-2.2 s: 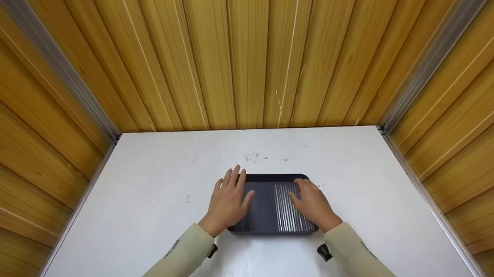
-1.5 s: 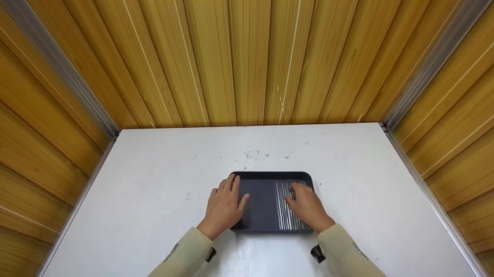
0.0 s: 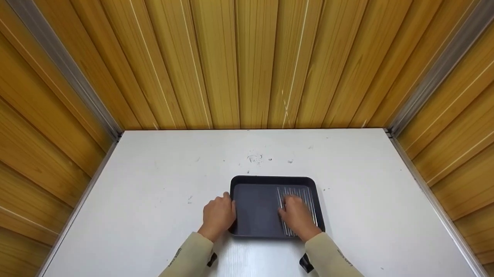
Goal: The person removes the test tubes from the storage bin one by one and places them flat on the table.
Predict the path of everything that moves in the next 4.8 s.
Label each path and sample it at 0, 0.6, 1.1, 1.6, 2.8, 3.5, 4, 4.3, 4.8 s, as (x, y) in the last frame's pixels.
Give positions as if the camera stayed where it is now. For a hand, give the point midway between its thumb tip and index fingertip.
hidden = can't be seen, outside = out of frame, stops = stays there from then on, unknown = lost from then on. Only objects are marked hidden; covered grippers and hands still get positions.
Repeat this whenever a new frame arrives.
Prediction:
clear glass test tube: (281, 211) (277, 208) (276, 206) (278, 204) (296, 199) (306, 197) (312, 198) (316, 197) (318, 198)
right hand: (284, 210) (280, 207) (279, 208) (281, 203) (299, 195) (308, 192) (313, 193) (318, 194) (322, 194)

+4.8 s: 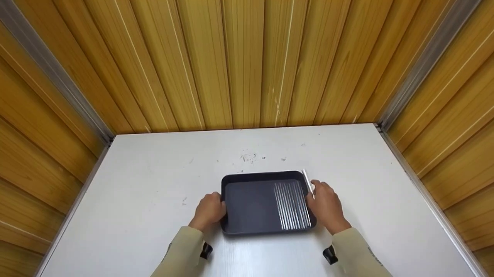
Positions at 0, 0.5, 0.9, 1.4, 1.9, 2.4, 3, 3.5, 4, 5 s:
clear glass test tube: (311, 193) (313, 194) (315, 195) (316, 197) (315, 199) stops
right hand: (315, 190) (317, 191) (318, 192) (319, 194) (318, 196) (318, 197) (319, 198) (319, 194) (312, 191) (291, 194)

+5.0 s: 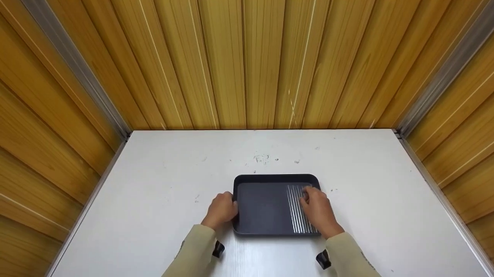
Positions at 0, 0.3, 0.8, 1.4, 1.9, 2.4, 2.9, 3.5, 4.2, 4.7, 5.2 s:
clear glass test tube: (292, 209) (292, 209) (292, 209) (292, 209) (292, 209) (289, 209) (287, 207) (289, 205) (291, 204) (295, 202) (302, 201)
right hand: (304, 197) (301, 199) (298, 200) (296, 204) (294, 206) (291, 207) (290, 207) (290, 204) (293, 201) (296, 199) (304, 199)

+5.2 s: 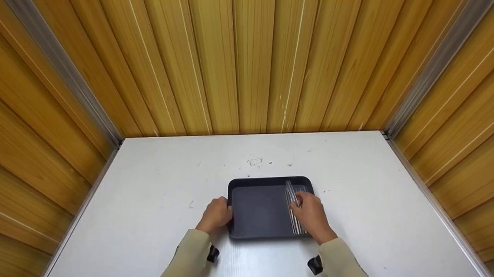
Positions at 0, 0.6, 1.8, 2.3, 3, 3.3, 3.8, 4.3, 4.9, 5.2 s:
clear glass test tube: (296, 203) (301, 201) (312, 199) (318, 199) (321, 199) (322, 198) (324, 199) (325, 201) stops
right hand: (298, 201) (304, 199) (314, 196) (319, 196) (324, 195) (325, 196) (328, 197) (330, 199) (331, 202) (332, 203)

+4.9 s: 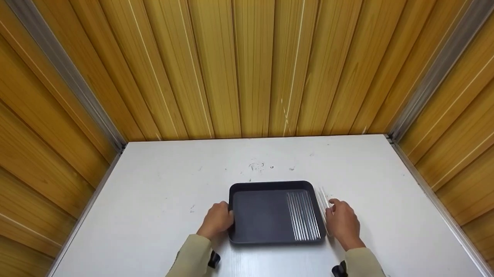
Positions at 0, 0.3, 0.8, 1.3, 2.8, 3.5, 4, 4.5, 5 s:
right hand: (334, 207) (334, 208) (333, 210) (333, 211) (310, 200) (293, 211) stops

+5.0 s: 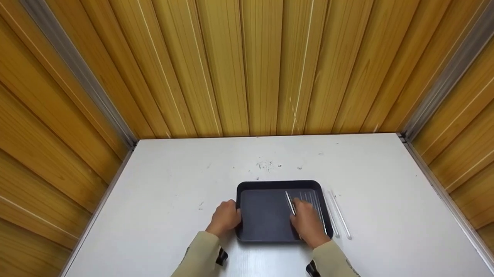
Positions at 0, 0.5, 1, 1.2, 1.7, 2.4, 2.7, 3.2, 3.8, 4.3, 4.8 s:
clear glass test tube: (294, 213) (297, 213) (301, 210) (302, 209) (307, 206) (315, 204) (317, 204) (323, 204) (329, 204) (335, 206) (339, 208)
right hand: (296, 211) (298, 210) (301, 207) (303, 207) (308, 204) (316, 201) (319, 201) (324, 201) (332, 201) (340, 203) (343, 206)

